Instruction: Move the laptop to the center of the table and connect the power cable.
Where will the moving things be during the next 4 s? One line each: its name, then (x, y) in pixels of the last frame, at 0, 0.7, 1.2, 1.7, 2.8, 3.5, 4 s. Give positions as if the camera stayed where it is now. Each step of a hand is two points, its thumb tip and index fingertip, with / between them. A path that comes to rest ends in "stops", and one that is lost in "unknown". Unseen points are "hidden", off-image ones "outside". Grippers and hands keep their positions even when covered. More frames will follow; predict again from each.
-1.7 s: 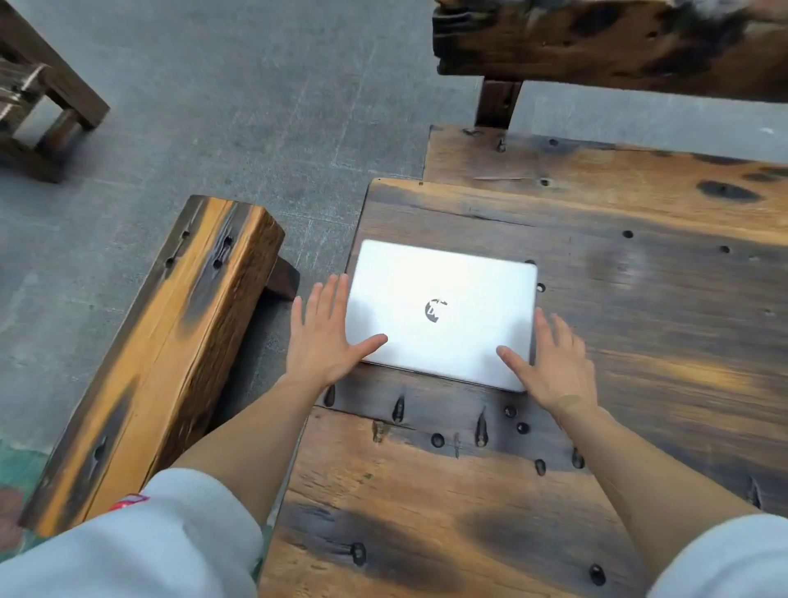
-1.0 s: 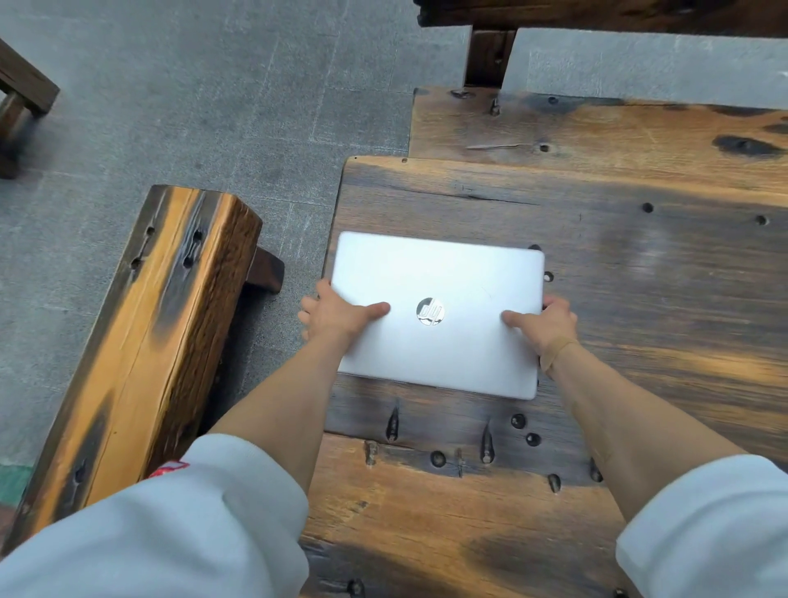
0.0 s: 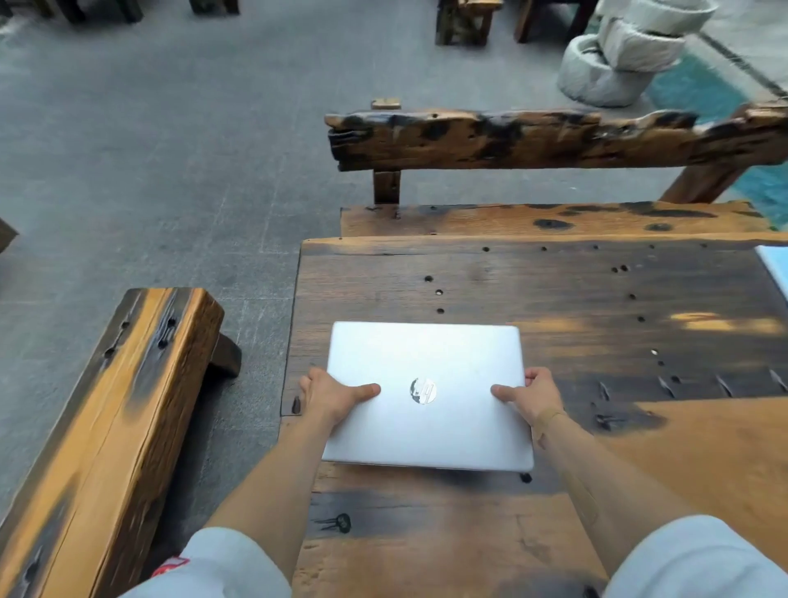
silver HP laptop: (427, 395) (653, 535) outside outside outside outside outside
left hand: (381, 388)/(321, 377) (606, 497)/(516, 438) outside outside (744, 394)/(753, 434) (786, 398)/(772, 417) (760, 391)/(716, 410)
right hand: (494, 394)/(523, 382) (785, 563)/outside outside outside outside outside outside

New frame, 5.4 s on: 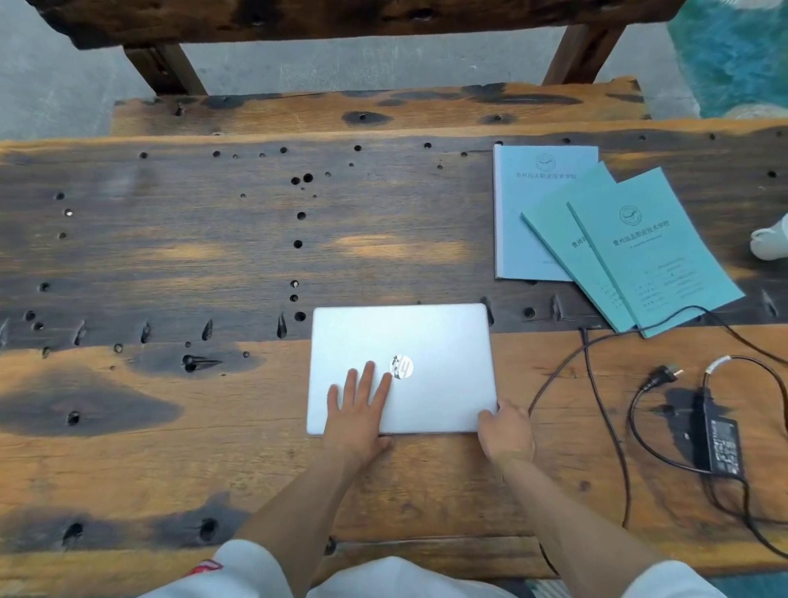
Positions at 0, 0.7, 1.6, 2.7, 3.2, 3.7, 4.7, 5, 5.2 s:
silver HP laptop: (401, 369) (402, 368) (405, 368) (400, 343) stops
left hand: (393, 433)/(387, 369) (399, 431)/(407, 378) (388, 414)/(386, 395) (388, 244)/(380, 243) (424, 328)/(444, 308) (479, 363)/(464, 312) (489, 355)/(466, 310) stops
right hand: (489, 411)/(495, 406) (508, 438)/(502, 418) (489, 483)/(474, 424) (490, 476)/(475, 424) (533, 413)/(533, 388) (588, 350)/(588, 349) (544, 305)/(543, 312) (511, 316)/(508, 317) (508, 317)/(506, 316)

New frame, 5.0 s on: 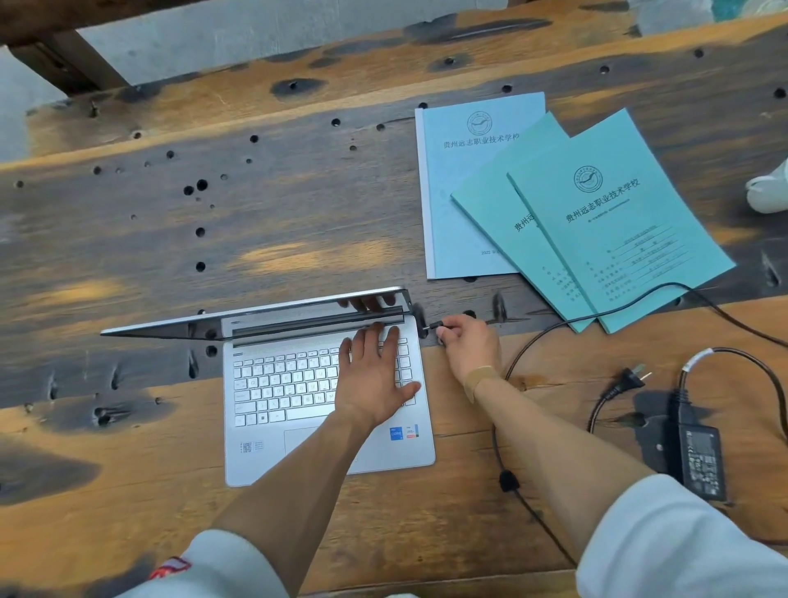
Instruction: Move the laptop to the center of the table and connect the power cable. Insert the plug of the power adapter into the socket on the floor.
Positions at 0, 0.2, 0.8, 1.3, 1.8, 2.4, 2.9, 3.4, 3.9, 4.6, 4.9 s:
black power adapter with cable: (702, 461) (701, 460) (701, 460) (702, 461) (699, 459) (693, 453) (693, 453) (693, 453) (693, 453) (670, 446) (751, 441)
left hand: (418, 376)/(391, 323) (418, 376)/(391, 323) (418, 376)/(391, 323) (416, 377)/(391, 324) (414, 397)/(383, 336) (436, 461)/(410, 372) (554, 554)/(548, 444) (665, 514)/(648, 428) (651, 449)/(613, 404) (596, 407)/(594, 396) (639, 408)/(636, 400)
right hand: (443, 325)/(443, 325) (441, 325)/(442, 322) (437, 324)/(433, 325) (432, 346)/(429, 323) (446, 376)/(450, 341) (507, 457)/(550, 397) outside outside outside (677, 440)/(701, 415) (761, 444)/(787, 423)

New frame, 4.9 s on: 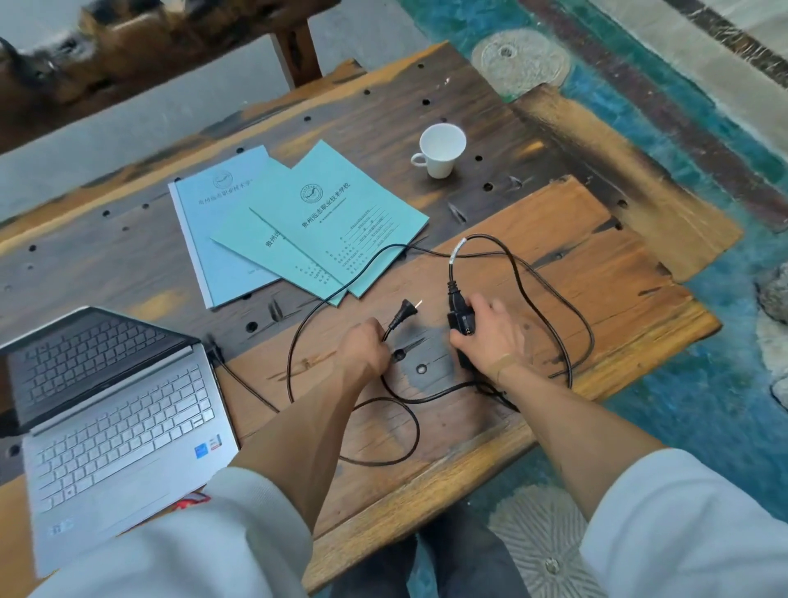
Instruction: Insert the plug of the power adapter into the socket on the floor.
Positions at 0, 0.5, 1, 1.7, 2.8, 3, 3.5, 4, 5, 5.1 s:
black power adapter with cable: (465, 335) (716, 280) outside hidden hidden hidden hidden hidden outside outside
left hand: (381, 343)/(382, 339) (497, 289)/(511, 280) (671, 382)/(682, 383) outside outside unknown
right hand: (450, 331)/(466, 310) (736, 262)/(778, 252) outside unknown

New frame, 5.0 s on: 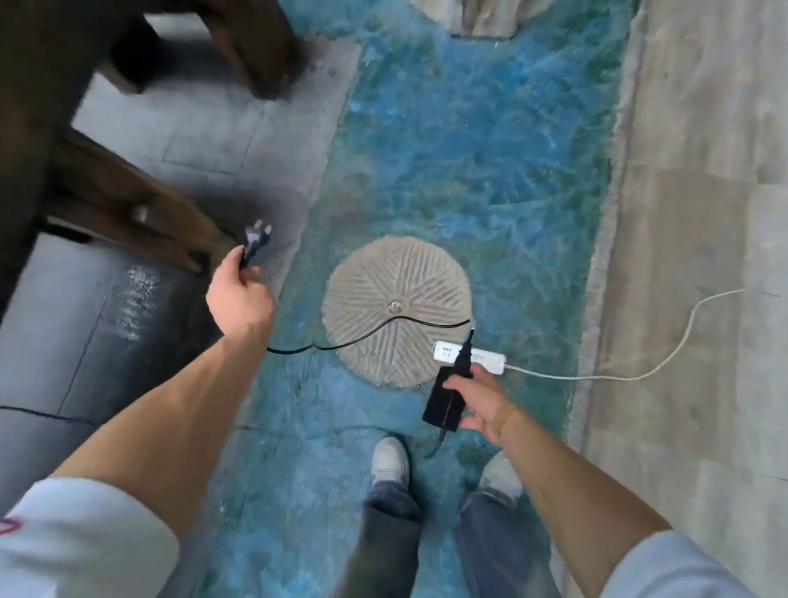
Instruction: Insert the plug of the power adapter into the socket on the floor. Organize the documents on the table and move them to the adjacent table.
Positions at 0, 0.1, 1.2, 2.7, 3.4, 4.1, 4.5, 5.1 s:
black power adapter with cable: (447, 397) (424, 400) (428, 411) (430, 409) (429, 406) (427, 408) (422, 417) (422, 417)
left hand: (238, 281)/(238, 251) (250, 281)/(249, 254) (437, 342)/(437, 337) (448, 351)/(441, 347) (447, 360)/(441, 349) (447, 362)/(443, 348) (458, 361)/(445, 330) (464, 231)/(419, 125)
right hand: (442, 387)/(447, 375) (419, 394)/(421, 381) (463, 366)/(466, 350) (469, 368)/(469, 346) (469, 369)/(470, 345) (468, 372)/(472, 344) (484, 373)/(499, 333) (557, 239)/(620, 76)

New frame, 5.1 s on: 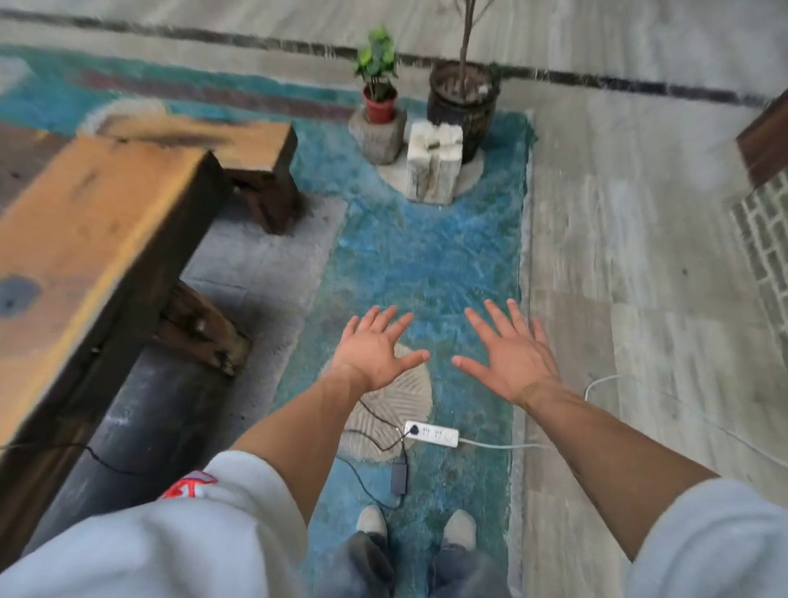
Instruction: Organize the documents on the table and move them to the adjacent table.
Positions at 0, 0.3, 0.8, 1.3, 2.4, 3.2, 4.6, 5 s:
left hand: (425, 349)/(407, 306) (389, 287)/(359, 218) (163, 303)/(92, 221) outside outside outside outside outside
right hand: (454, 352)/(471, 300) (453, 277)/(470, 206) (311, 237)/(303, 145) outside outside outside outside outside

